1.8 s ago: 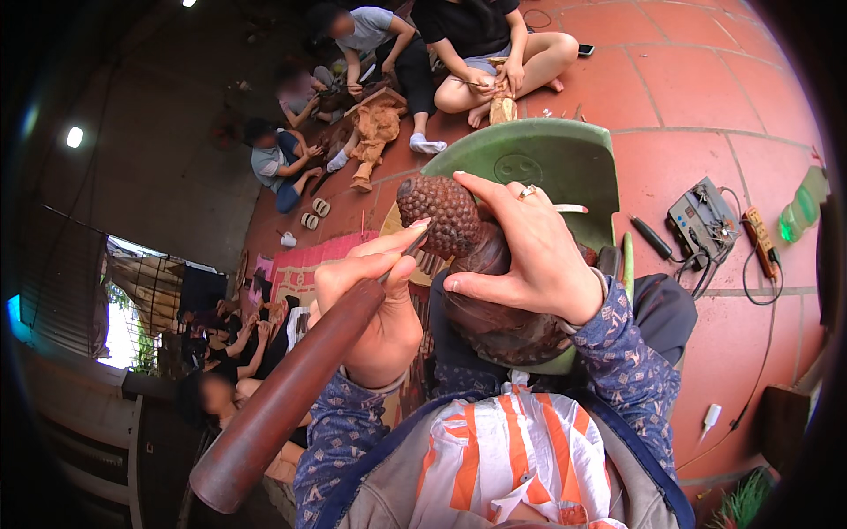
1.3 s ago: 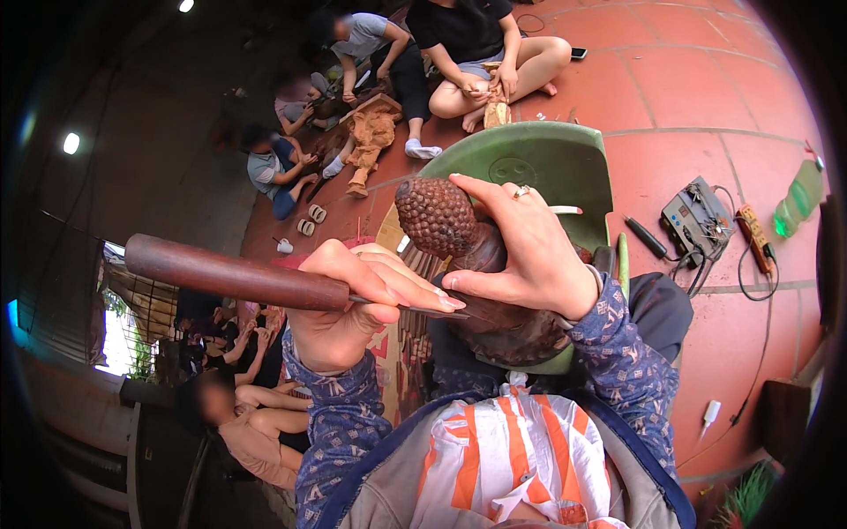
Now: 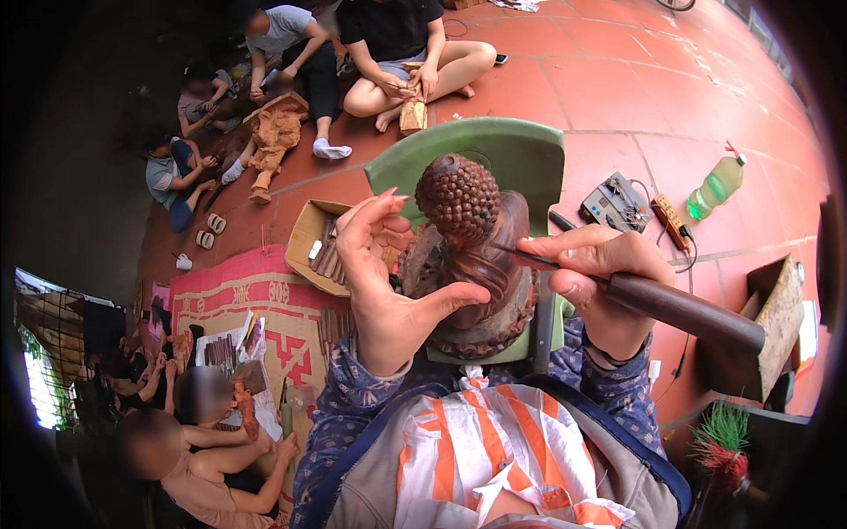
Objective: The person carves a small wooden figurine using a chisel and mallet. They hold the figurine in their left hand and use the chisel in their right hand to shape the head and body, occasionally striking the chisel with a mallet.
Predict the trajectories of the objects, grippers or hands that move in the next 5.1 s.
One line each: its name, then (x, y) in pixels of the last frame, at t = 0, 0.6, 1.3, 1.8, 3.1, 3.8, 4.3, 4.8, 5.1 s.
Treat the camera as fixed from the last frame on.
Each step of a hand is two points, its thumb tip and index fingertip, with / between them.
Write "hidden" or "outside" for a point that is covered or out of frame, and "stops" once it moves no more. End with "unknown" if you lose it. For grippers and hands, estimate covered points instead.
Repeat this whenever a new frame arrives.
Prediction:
wooden-handled carving chisel: (629, 291) (600, 301) (634, 248) (627, 248) (578, 266) (576, 282) (561, 294) (563, 289) (569, 288)
dark wooden Buddha figurine: (470, 258) (474, 254) (479, 257) (479, 257) (479, 234) stops
left hand: (488, 295)/(391, 200) (511, 256)/(430, 159) (489, 269)/(408, 174) (455, 276)/(433, 273) (522, 239)/(418, 156) (529, 256)/(419, 156) (527, 251)/(421, 153) (523, 245)/(424, 157) (525, 242)/(425, 155)
right hand: (539, 298)/(566, 269) (503, 262)/(540, 253) (563, 263)/(573, 259) (567, 264)/(581, 253) (512, 255)/(539, 244) (519, 258)/(551, 248) (509, 264)/(534, 257) stops

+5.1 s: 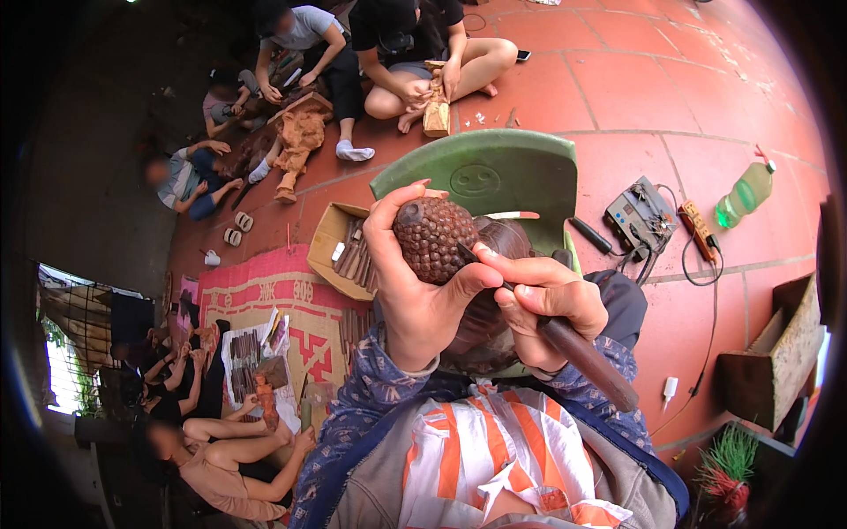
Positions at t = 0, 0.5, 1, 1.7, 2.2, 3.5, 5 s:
wooden-handled carving chisel: (556, 331) (556, 338) (563, 332) (612, 274) (619, 269) (590, 159) (582, 246)
dark wooden Buddha figurine: (466, 263) (468, 262) (466, 261) (476, 266) (475, 266) (473, 268) (482, 280)
left hand: (509, 281)/(410, 183) (511, 286)/(413, 183) (512, 284)/(416, 185) (517, 269)/(418, 185) (519, 271)/(419, 185) (518, 277)/(416, 188) (498, 249)/(413, 180)
right hand: (496, 294)/(522, 298) (500, 295)/(528, 299) (501, 294)/(535, 300) (549, 255)/(567, 252) (529, 255)/(553, 260) (521, 191)/(547, 187) (523, 250)/(546, 247)

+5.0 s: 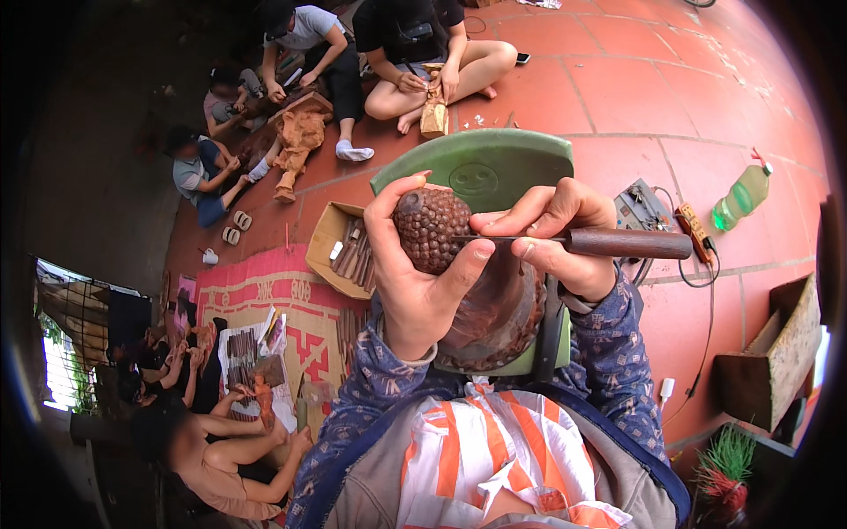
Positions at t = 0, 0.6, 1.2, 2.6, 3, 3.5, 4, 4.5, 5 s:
wooden-handled carving chisel: (577, 241) (584, 217) (595, 218) (595, 169) (586, 171) (577, 249) (567, 230) (568, 233) (568, 239)
right hand: (519, 245)/(541, 242) (521, 238)/(548, 229) (518, 236)/(553, 227) (509, 196)/(550, 192) (514, 195)/(546, 186) (528, 241)/(549, 237) (521, 235)/(542, 227) (523, 238)/(543, 227) (519, 245)/(540, 233)

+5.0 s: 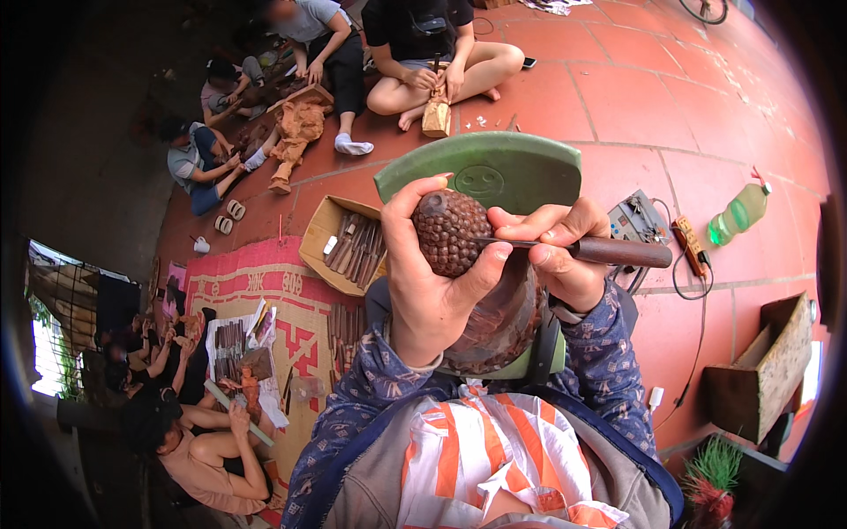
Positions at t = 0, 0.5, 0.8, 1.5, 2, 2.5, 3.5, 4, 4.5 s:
wooden-handled carving chisel: (580, 249) (583, 278) (582, 292) (578, 309) (572, 321) (578, 323) (565, 345) (569, 339) (583, 329)
left hand: (504, 249)/(432, 181) (505, 253)/(432, 183) (512, 257)/(435, 177) (510, 260)/(432, 178) (513, 269)/(435, 177) (511, 265)/(433, 177) (509, 272)/(436, 176) (516, 271)/(441, 175) (521, 280)/(440, 177)
right hand: (532, 252)/(552, 241) (533, 269)/(557, 260) (528, 278)/(555, 270) (521, 285)/(553, 281) (520, 291)/(549, 291) (515, 293)/(547, 295) (505, 295)/(535, 304) (515, 285)/(541, 297) (530, 287)/(556, 295)

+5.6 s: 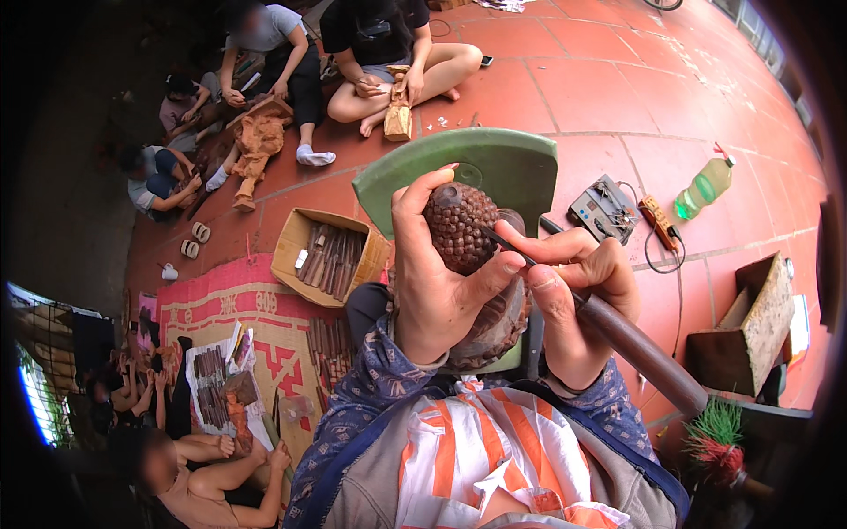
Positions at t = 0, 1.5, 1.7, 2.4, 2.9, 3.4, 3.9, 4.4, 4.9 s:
wooden-handled carving chisel: (596, 312) (578, 281) (589, 264) (536, 429) (526, 446) (559, 370) (552, 355) (583, 363) (586, 361)
dark flat wooden mallet: hidden hidden hidden (541, 301) (536, 300) (599, 295) (703, 372) (703, 435) (712, 427)
left hand: (525, 262)/(439, 172) (515, 251)/(420, 175) (522, 265)/(422, 171) (543, 423)/(562, 410) (523, 446)/(568, 455) (570, 427)/(600, 399) (577, 434)/(593, 386) (604, 453)/(612, 386) (609, 445)/(610, 379)
right hand: (528, 274)/(550, 280) (528, 267)/(543, 261) (555, 254)/(563, 251) (510, 382)/(509, 362) (524, 338)/(558, 299) (582, 335)/(596, 306) (644, 363)/(666, 350) (714, 345)/(725, 367) (712, 333)/(727, 353)

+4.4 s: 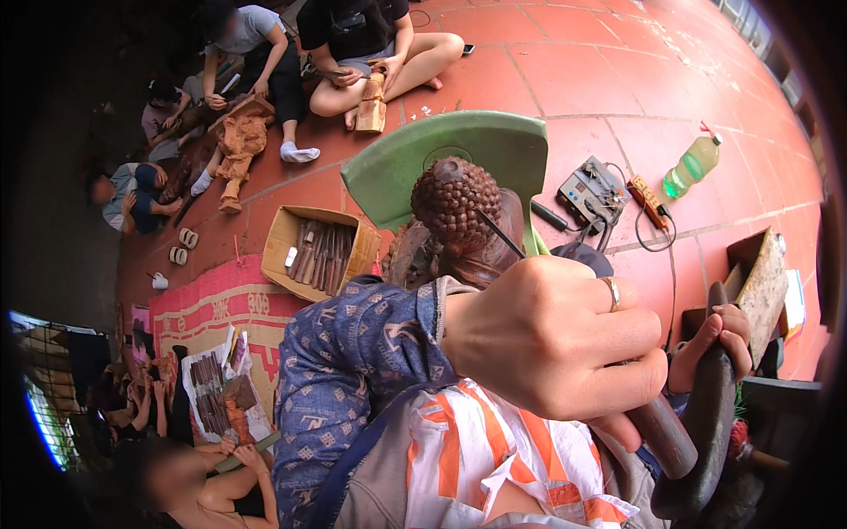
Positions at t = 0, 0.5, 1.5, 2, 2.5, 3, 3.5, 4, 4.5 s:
wooden-handled carving chisel: (593, 337) (596, 335) (608, 305) (603, 305) (597, 307) (608, 304) (617, 300) (604, 317) (613, 308)
dark flat wooden mallet: (712, 403) (720, 394) (717, 361) (714, 355) (710, 365) (722, 349) (730, 334) (721, 347) (739, 348)
left hand: (621, 427)/(625, 358) (626, 418)/(622, 351) (650, 378)/(642, 321) (648, 370)/(641, 318) (643, 381)/(642, 326) (661, 374)/(649, 312) (672, 365)/(657, 306) (651, 376)/(666, 335) (657, 380)/(668, 311)
right hand: (715, 314)/(728, 336) (712, 302)/(728, 322) (670, 320)/(682, 292) (667, 296)/(683, 296) (673, 286)/(687, 301) (683, 281)/(697, 295) (682, 277)/(696, 274) (677, 275)/(694, 288) (691, 331)/(707, 282)

